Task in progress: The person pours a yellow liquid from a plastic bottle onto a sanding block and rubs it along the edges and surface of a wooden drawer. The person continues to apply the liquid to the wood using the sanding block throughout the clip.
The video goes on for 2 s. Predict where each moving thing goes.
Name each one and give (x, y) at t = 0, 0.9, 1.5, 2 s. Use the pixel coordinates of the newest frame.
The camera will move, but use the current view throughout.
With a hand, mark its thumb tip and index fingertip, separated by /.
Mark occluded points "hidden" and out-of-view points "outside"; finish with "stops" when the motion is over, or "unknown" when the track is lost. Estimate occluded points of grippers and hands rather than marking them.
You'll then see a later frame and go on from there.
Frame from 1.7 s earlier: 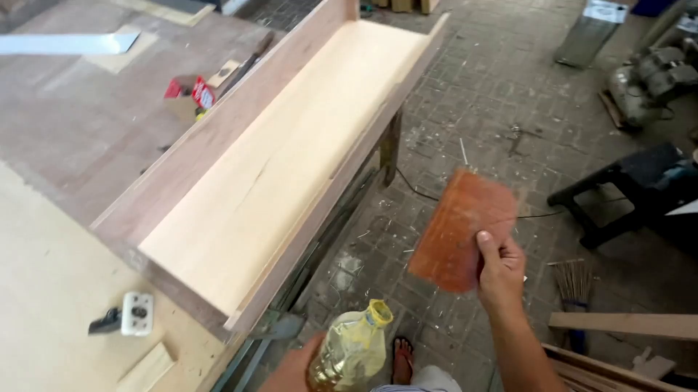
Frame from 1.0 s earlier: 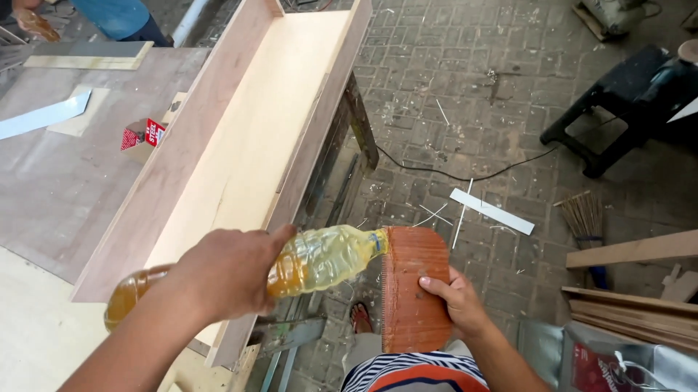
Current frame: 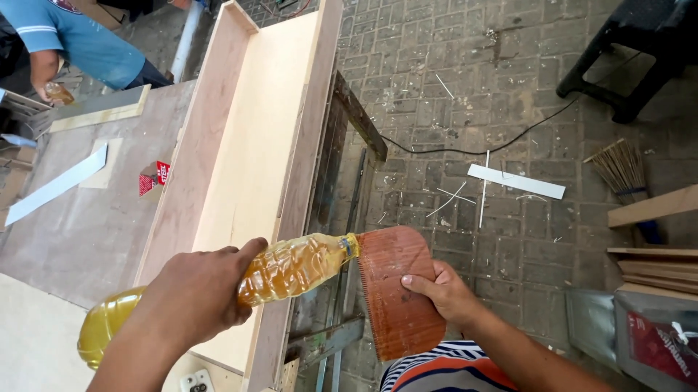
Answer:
orange plastic spreader: (400, 292) (412, 268) (414, 243) (368, 149)
plastic bottle of yellow liquid: (224, 289) (251, 336) (280, 299) (273, 186)
left hand: (240, 304)/(253, 258) (261, 361)/(285, 299) (285, 329)/(294, 265) (279, 204)/(287, 170)
right hand: (403, 280)/(396, 278) (414, 259)/(414, 253) (415, 230)/(414, 224) (392, 167)/(379, 150)

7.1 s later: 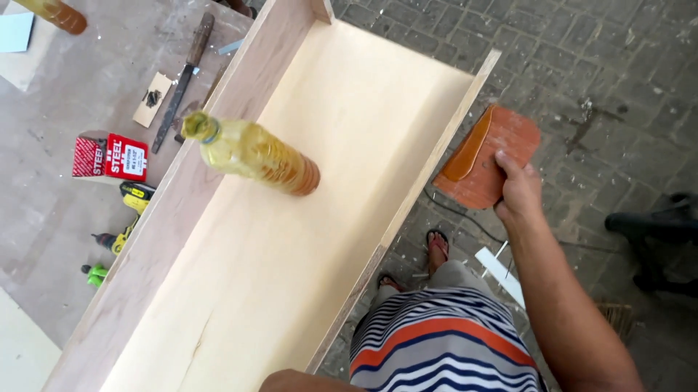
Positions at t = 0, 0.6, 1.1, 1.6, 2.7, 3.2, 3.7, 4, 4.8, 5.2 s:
orange plastic spreader: (486, 157) (479, 147) (479, 140) (476, 130) (473, 137) (470, 131) (512, 95) (531, 106) (485, 118) (491, 111)
right hand: (499, 151)/(500, 151) (486, 140)/(482, 142) (486, 137)/(478, 138) (484, 127)/(474, 126) (480, 133)/(471, 133) (478, 130)/(470, 133) (528, 90)/(518, 89) (528, 104)/(528, 103) (487, 117)/(484, 112) (490, 117)/(486, 112)

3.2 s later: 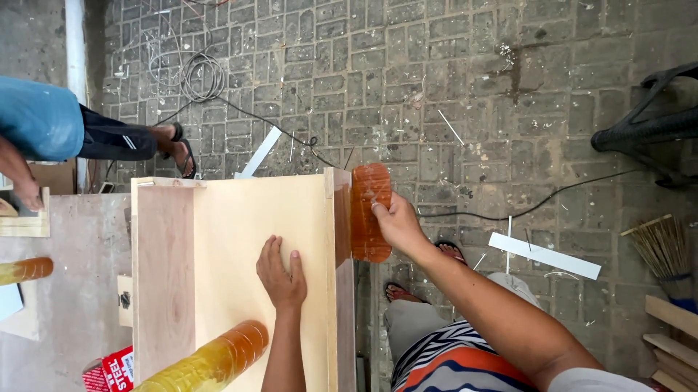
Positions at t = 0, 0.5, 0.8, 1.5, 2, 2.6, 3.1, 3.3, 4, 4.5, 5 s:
orange plastic spreader: (371, 212) (362, 202) (396, 185) (373, 201) (371, 197) (366, 205) (398, 172) (399, 206) (370, 194) (371, 189) (375, 213)
right hand: (376, 210)/(373, 212) (372, 194)/(367, 190) (390, 188)/(393, 180) (373, 201)/(370, 194) (372, 205)/(369, 198) (365, 210)/(363, 205) (398, 180)/(400, 167) (402, 205)/(404, 200) (370, 196)/(367, 196) (373, 195)/(369, 188) (375, 216)/(374, 213)

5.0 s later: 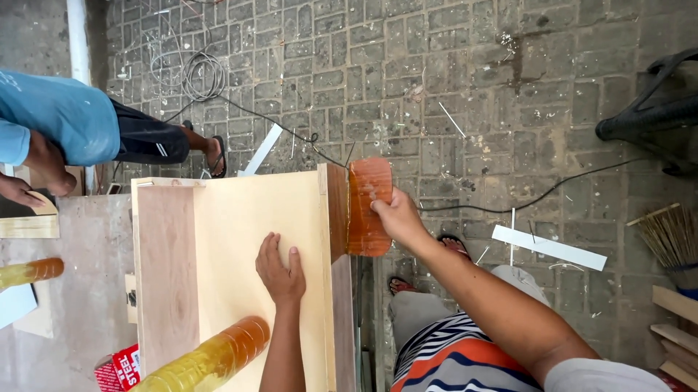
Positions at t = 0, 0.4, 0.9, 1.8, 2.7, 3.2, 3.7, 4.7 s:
orange plastic spreader: (370, 207) (366, 200) (367, 189) (395, 199) (369, 231) (354, 255) (375, 209) (361, 205)
right hand: (369, 209)/(368, 207) (370, 204)/(368, 203) (371, 193)/(368, 194) (390, 215)/(396, 195) (366, 237)/(365, 225) (352, 261)/(349, 242) (368, 214)/(369, 201) (357, 214)/(355, 198)

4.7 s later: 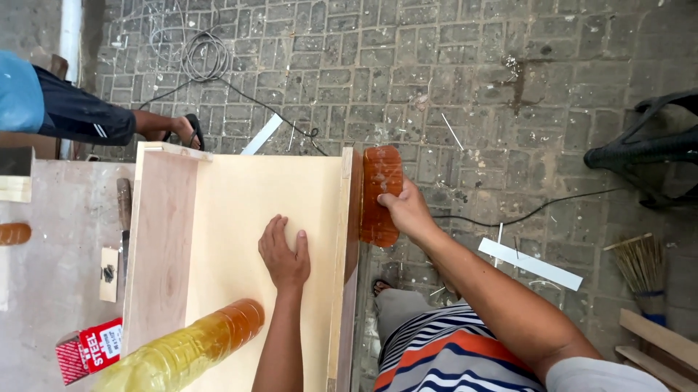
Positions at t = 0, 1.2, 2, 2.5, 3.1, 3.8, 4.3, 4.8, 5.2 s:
orange plastic spreader: (381, 196) (390, 212) (388, 198) (377, 203) (389, 250) (382, 241) (378, 244) (429, 233) (384, 293)
left hand: (301, 233)/(287, 221) (300, 234)/(287, 221) (300, 233)/(287, 221) (302, 232)/(288, 221) (302, 232)/(288, 220) (301, 232)/(289, 220) (303, 230)/(289, 219) (304, 239)/(291, 224) (313, 299)/(302, 277)
right hand: (376, 204)/(374, 189) (388, 217)/(390, 217) (381, 203)/(387, 205) (374, 207)/(377, 206) (382, 254)/(387, 256) (387, 247)/(391, 248) (384, 250)/(386, 259) (413, 253)/(421, 234) (380, 297)/(381, 291)

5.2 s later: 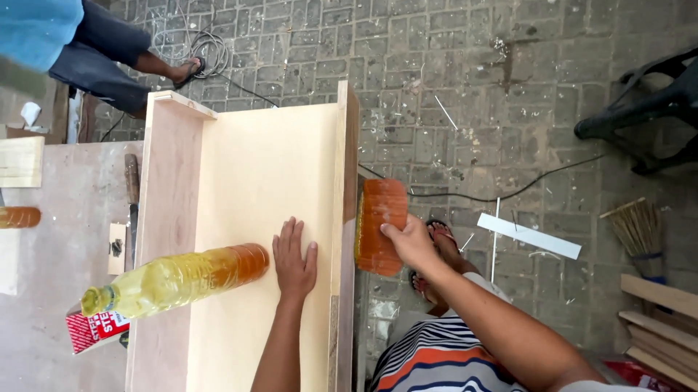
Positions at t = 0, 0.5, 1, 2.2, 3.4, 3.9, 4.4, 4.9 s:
orange plastic spreader: (382, 226) (373, 224) (369, 229) (377, 244) (377, 279) (375, 278) (370, 288) (403, 282)
left hand: (314, 242)/(303, 222) (310, 239)/(302, 223) (311, 238)/(303, 222) (312, 239)/(302, 223) (312, 237)/(303, 221) (312, 237)/(303, 221) (313, 236)/(304, 221) (275, 337)/(262, 322)
right hand: (378, 228)/(379, 226) (376, 228)/(373, 229) (373, 232)/(370, 233) (378, 245)/(379, 249) (379, 282)/(376, 278) (379, 281)/(376, 280) (370, 295)/(369, 293) (399, 289)/(404, 278)

